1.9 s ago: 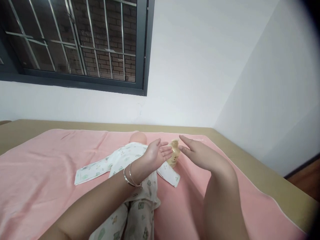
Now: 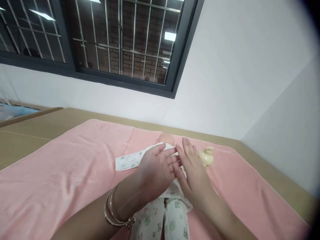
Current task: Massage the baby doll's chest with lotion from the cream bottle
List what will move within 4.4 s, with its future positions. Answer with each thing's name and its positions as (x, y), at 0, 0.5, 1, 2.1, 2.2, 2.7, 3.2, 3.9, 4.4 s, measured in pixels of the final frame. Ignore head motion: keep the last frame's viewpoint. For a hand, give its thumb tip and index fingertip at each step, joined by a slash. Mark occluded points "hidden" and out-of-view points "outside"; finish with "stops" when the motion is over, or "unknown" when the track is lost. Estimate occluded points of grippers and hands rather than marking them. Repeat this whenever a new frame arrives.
right hand: (180, 165)/(176, 145) (170, 211)/(171, 174) (174, 211)/(183, 169) (177, 166)/(188, 144) (170, 158)/(179, 140) (168, 155)/(171, 147) (167, 155)/(165, 147) (171, 153)/(170, 145) (173, 156)/(169, 151)

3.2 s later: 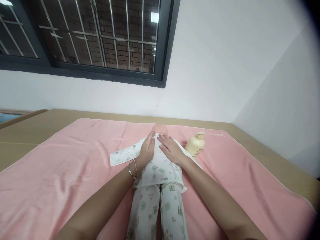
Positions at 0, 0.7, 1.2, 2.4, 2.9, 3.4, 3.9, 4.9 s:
left hand: (153, 137)/(155, 131) (157, 140)/(159, 136) (158, 143)/(160, 143) (158, 141)/(155, 137) (157, 145)/(158, 148) (158, 141)/(158, 137) (159, 142)/(158, 137) (157, 143)/(156, 143)
right hand: (159, 146)/(157, 138) (163, 143)/(163, 136) (165, 146)/(161, 141) (170, 140)/(169, 143) (163, 146)/(160, 140) (164, 144)/(166, 137) (163, 144)/(166, 137) (165, 145)/(165, 142)

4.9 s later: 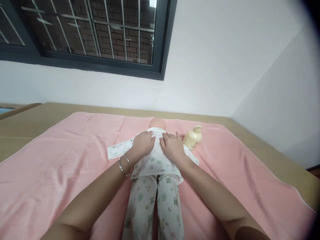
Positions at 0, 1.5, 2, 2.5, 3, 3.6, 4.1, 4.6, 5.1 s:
left hand: (154, 137)/(153, 137) (156, 135)/(153, 131) (154, 144)/(155, 144) (157, 136)/(153, 130) (157, 137)/(153, 131) (156, 136)/(153, 130) (154, 139)/(154, 144) (155, 135)/(152, 129) (155, 137)/(155, 136)
right hand: (162, 139)/(162, 136) (162, 135)/(163, 132) (161, 145)/(159, 143) (160, 138)/(162, 131) (160, 138)/(162, 131) (160, 137)/(161, 130) (163, 141)/(162, 144) (163, 135)/(164, 131) (161, 137)/(161, 136)

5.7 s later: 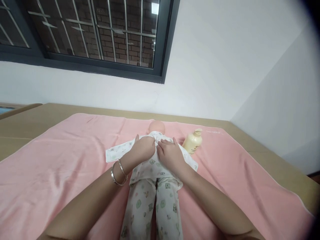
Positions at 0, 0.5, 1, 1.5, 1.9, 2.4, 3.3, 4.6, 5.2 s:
left hand: (153, 144)/(156, 147) (155, 139)/(154, 133) (155, 140)/(155, 134) (150, 136)/(153, 132) (148, 134)/(153, 133) (148, 135)/(139, 124) (128, 116)/(111, 102) (168, 143)/(168, 142) (183, 129)/(189, 132)
right hand: (159, 146)/(156, 145) (158, 142)/(161, 134) (156, 143)/(161, 134) (157, 143)/(158, 133) (155, 146)/(154, 136) (152, 151)/(150, 141) (150, 180)/(145, 178) (186, 160)/(180, 158) (197, 133)/(194, 133)

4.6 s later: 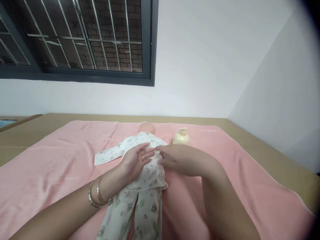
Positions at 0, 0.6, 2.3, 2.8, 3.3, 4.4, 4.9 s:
left hand: (148, 144)/(151, 143) (168, 129)/(175, 132) (115, 160)/(125, 140) (118, 125)/(138, 126) unknown
right hand: (161, 160)/(158, 158) (181, 133)/(180, 132) (82, 234)/(79, 171) (96, 193)/(107, 143) (111, 171)/(112, 135) (141, 144)/(147, 136) (141, 143)/(144, 136)

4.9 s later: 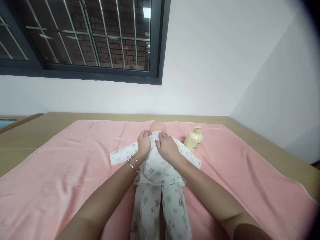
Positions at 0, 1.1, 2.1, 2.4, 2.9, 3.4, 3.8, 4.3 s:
left hand: (147, 131)/(151, 132) (156, 140)/(154, 134) (159, 141)/(151, 134) (158, 141)/(160, 141) (156, 140)/(155, 139) (158, 139)/(155, 135) stops
right hand: (156, 141)/(158, 134) (162, 135)/(164, 131) (162, 137)/(164, 134) (161, 144)/(158, 140) (164, 138)/(165, 139) (162, 137)/(163, 137) stops

